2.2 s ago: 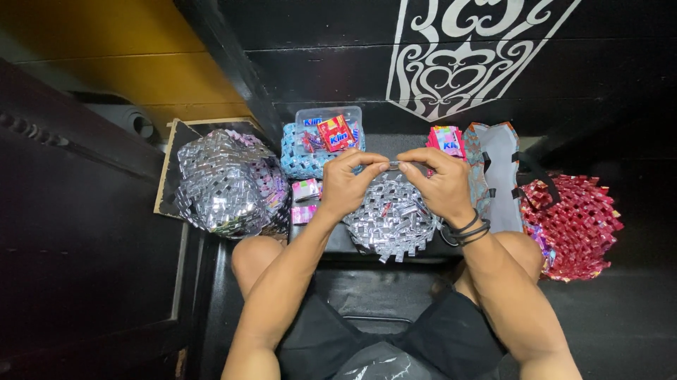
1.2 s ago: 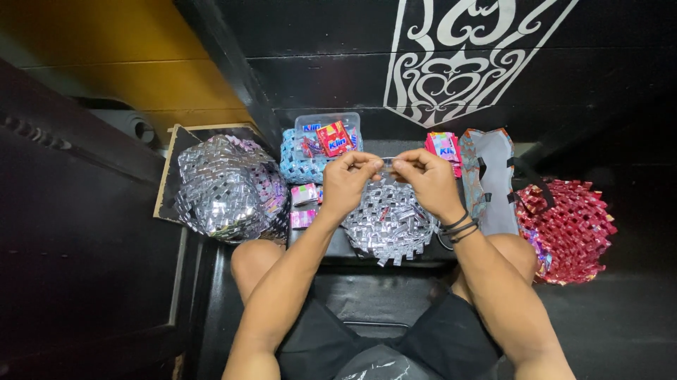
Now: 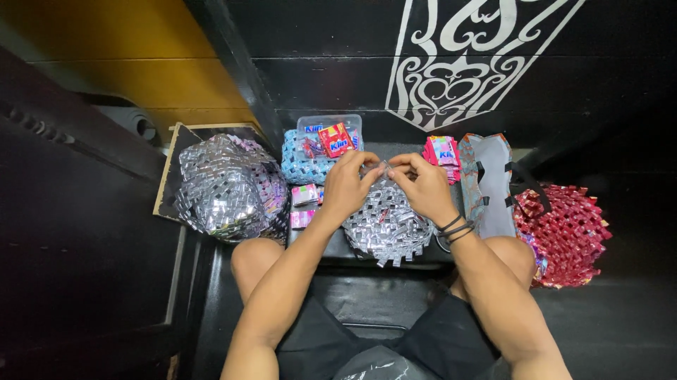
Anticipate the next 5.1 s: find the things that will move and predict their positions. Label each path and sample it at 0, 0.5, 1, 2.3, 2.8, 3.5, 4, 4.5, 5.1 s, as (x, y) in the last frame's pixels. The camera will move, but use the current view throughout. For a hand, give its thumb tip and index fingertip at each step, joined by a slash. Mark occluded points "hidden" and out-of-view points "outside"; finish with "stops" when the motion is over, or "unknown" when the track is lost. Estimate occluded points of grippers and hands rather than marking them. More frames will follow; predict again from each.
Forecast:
left hand: (382, 171)/(378, 162) (390, 174)/(387, 160) (390, 167)/(389, 161) (390, 170)/(390, 168) (391, 172)/(390, 167) (391, 165)/(388, 161) (392, 166)/(391, 164) (380, 158)/(385, 153) (394, 165)/(390, 159)
right hand: (392, 174)/(390, 163) (402, 162)/(403, 154) (399, 164)/(399, 163) (395, 165)/(395, 162) (395, 168)/(397, 162) (392, 171)/(395, 168) (396, 164)/(399, 167) (396, 165)/(399, 162) (398, 164)/(400, 161)

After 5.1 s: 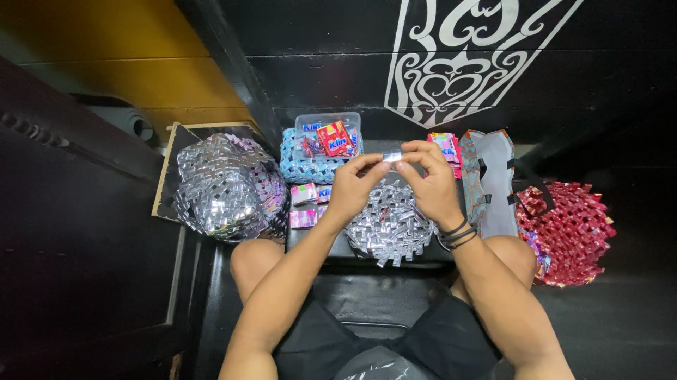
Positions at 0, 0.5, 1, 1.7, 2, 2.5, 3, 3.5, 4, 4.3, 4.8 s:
folded silver foil wrapper strip: (391, 157) (392, 155) (390, 161) (392, 165) (390, 165) (390, 160) (393, 159) (390, 157) (388, 167) (390, 168) (394, 170)
left hand: (392, 165)/(389, 159) (393, 169)/(390, 162) (389, 168)/(392, 168) (392, 175)/(391, 169) (392, 174)/(390, 167) (389, 168)/(386, 162) (394, 172)/(389, 166) (389, 168)/(388, 161) (382, 167)/(375, 153) (388, 178)/(377, 155) (388, 177)/(378, 159)
right hand: (397, 164)/(399, 161) (398, 163)/(400, 162) (395, 169)/(399, 166) (392, 172)/(399, 168) (393, 171)/(400, 167) (394, 170)/(397, 164) (397, 168)/(401, 165) (394, 168)/(398, 165) (394, 173)/(397, 173) (399, 171)/(401, 171) (405, 173)/(402, 177)

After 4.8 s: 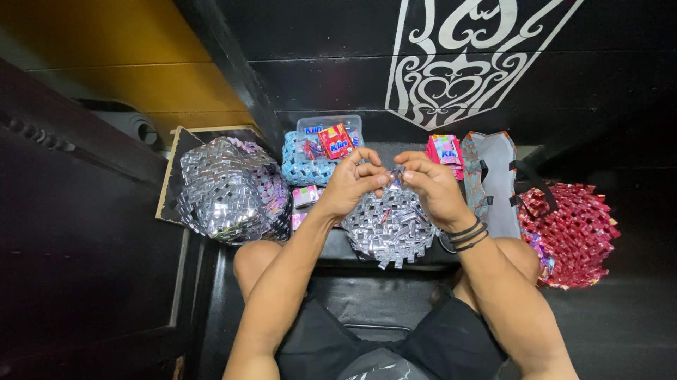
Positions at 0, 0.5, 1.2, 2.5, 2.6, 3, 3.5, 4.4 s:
right hand: (405, 175)/(402, 180) (391, 183)/(397, 187) (398, 168)/(397, 162) (395, 170)/(399, 159) (397, 168)/(399, 158) (397, 167)/(399, 156) (398, 169)/(397, 161) (398, 166)/(396, 165)

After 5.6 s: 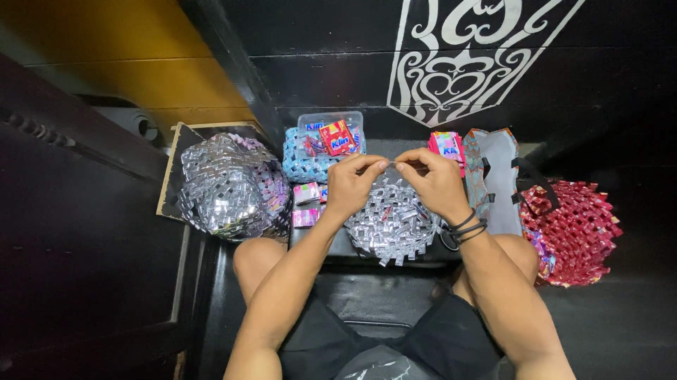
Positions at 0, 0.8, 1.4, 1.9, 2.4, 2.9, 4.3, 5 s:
folded silver foil wrapper strip: (391, 161) (387, 164) (388, 163) (389, 165) (389, 161) (374, 150) hidden hidden
left hand: (386, 163)/(386, 160) (382, 163)/(383, 163) (383, 164)/(380, 153) (387, 169)/(388, 165) (380, 164)/(383, 163) (366, 153)/(362, 156) (292, 137)/(288, 129) (244, 142)/(241, 135)
right hand: (397, 165)/(396, 161) (392, 168)/(393, 159) (397, 167)/(400, 150) (395, 170)/(395, 161) (402, 163)/(401, 161) (428, 141)/(416, 140) (431, 168)/(431, 157) (314, 137)/(313, 138)

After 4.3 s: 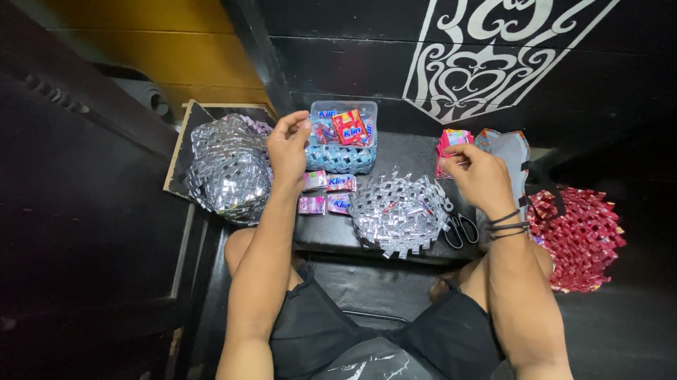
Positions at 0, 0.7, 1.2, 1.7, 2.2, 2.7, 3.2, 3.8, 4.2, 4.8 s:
red Klin detergent sachet: (350, 127) hidden hidden (345, 119) (344, 122) (343, 120) (320, 124) stops
left hand: (309, 122)/(305, 113) (260, 123)/(258, 116) (252, 131)/(250, 124) (261, 132)/(260, 127) (265, 130)/(264, 125) (270, 130)/(268, 125) (272, 129)/(272, 125) (280, 132)/(279, 128) (284, 132)/(284, 128) (301, 129)/(300, 124)
right hand: (445, 164)/(446, 153) (328, 125)/(327, 126) (334, 119)/(337, 116) (325, 131)/(330, 132) (325, 131)/(327, 136) (328, 128)/(330, 125) (331, 129)/(328, 129) (336, 118)/(339, 121) (354, 114)/(356, 111) (364, 130)/(367, 129)

